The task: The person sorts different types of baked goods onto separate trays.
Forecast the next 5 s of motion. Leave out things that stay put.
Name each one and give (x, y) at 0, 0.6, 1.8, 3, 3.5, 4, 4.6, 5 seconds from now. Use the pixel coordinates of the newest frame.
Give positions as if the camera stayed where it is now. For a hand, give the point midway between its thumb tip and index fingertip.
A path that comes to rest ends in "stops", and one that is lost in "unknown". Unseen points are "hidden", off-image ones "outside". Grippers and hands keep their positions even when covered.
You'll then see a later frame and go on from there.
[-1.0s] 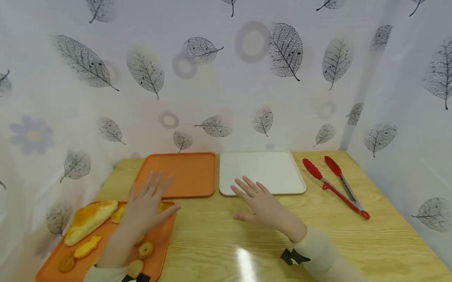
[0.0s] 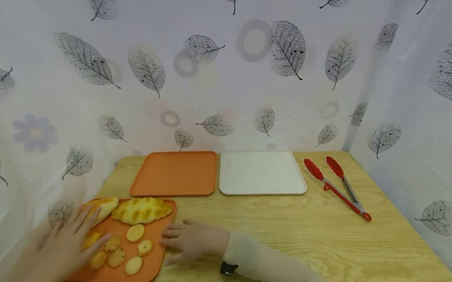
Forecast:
orange plastic tray: (112, 241) (131, 240) (197, 242) (246, 235) stops
left hand: (105, 219) (95, 224) (147, 244) (195, 235) unknown
right hand: (161, 255) (183, 257) (252, 251) (295, 235) (314, 190) (346, 178) (342, 189) (340, 191)

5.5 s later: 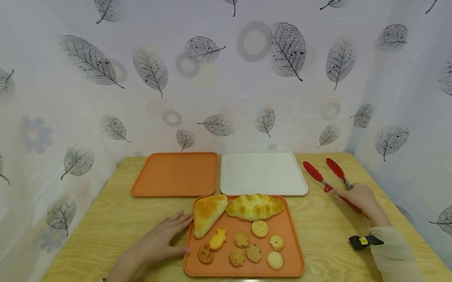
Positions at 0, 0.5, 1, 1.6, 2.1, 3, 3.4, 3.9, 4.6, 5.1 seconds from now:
red-tipped metal tongs: (338, 186) (337, 181) (325, 185) (312, 201) (307, 203) (313, 198) (320, 195) (314, 187) (269, 161) (237, 153)
ridged golden croissant: (254, 207) (254, 207) (254, 207) (254, 207) (255, 207) (262, 205) (267, 200) (262, 187) (224, 163) (197, 155)
right hand: (340, 195) (343, 186) (328, 187) (314, 202) (308, 203) (317, 200) (326, 199) (322, 192) (276, 165) (243, 155)

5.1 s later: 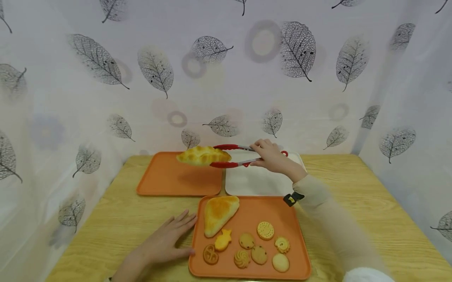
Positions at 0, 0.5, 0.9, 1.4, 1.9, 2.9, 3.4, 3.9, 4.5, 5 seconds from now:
red-tipped metal tongs: (246, 156) (229, 155) (228, 156) (230, 157) (242, 159) (260, 192) (254, 196) (255, 196) (266, 187) (254, 171)
ridged golden croissant: (203, 156) (196, 155) (198, 159) stops
triangular bread: (220, 213) (220, 213) (220, 213) (220, 213) (220, 213) (220, 213) (219, 213) (219, 214) (228, 198) (214, 178)
right hand: (249, 156) (231, 155) (230, 157) (232, 158) (244, 159) (267, 190) (259, 195) (259, 195) (272, 186) (257, 170)

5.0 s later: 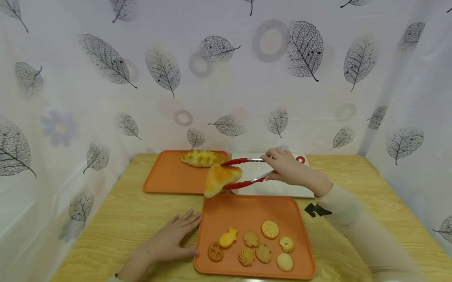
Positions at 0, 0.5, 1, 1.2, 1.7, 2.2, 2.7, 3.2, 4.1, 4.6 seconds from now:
red-tipped metal tongs: (259, 170) (225, 165) (206, 167) (202, 169) (198, 171) (203, 169) (228, 171) (253, 191) (268, 218) (267, 219)
triangular bread: (220, 177) (191, 174) (174, 174) (173, 176) (169, 178) stops
right hand: (262, 170) (229, 166) (210, 169) (205, 171) (200, 173) (206, 169) (232, 172) (258, 191) (272, 218) (273, 218)

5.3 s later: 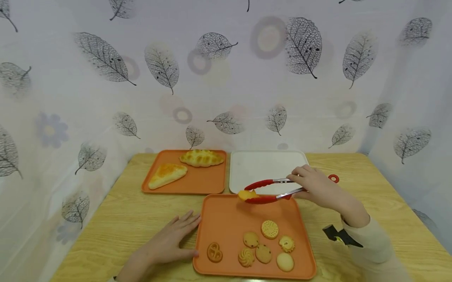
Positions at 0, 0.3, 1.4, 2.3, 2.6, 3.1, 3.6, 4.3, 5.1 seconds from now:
red-tipped metal tongs: (286, 188) (303, 173) (323, 165) (325, 161) (319, 161) (317, 180) (313, 205) (311, 218) (327, 193)
fish-shaped cookie: (247, 195) (263, 173) (295, 157) stops
round dotted cracker: (270, 229) (270, 229) (270, 229) (270, 229) (270, 229) (270, 229) (270, 229) (271, 224) (284, 187)
right hand: (289, 189) (305, 175) (326, 169) (326, 163) (322, 165) (322, 185) (318, 208) (313, 219) (328, 196)

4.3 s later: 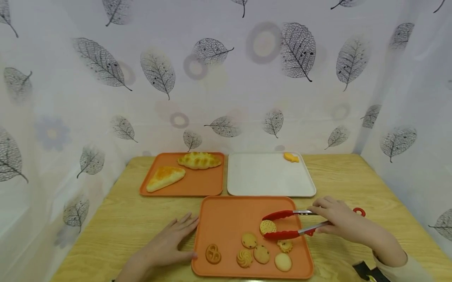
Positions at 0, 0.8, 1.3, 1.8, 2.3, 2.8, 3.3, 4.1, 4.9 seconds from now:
red-tipped metal tongs: (309, 222) (324, 196) (331, 186) (333, 188) (333, 187) (325, 186) (302, 201) (287, 228) (287, 227)
round dotted cracker: (268, 228) (280, 191) (294, 174) (297, 176) stops
right hand: (310, 223) (325, 199) (336, 190) (335, 193) (335, 193) (329, 191) (305, 203) (292, 229) (291, 229)

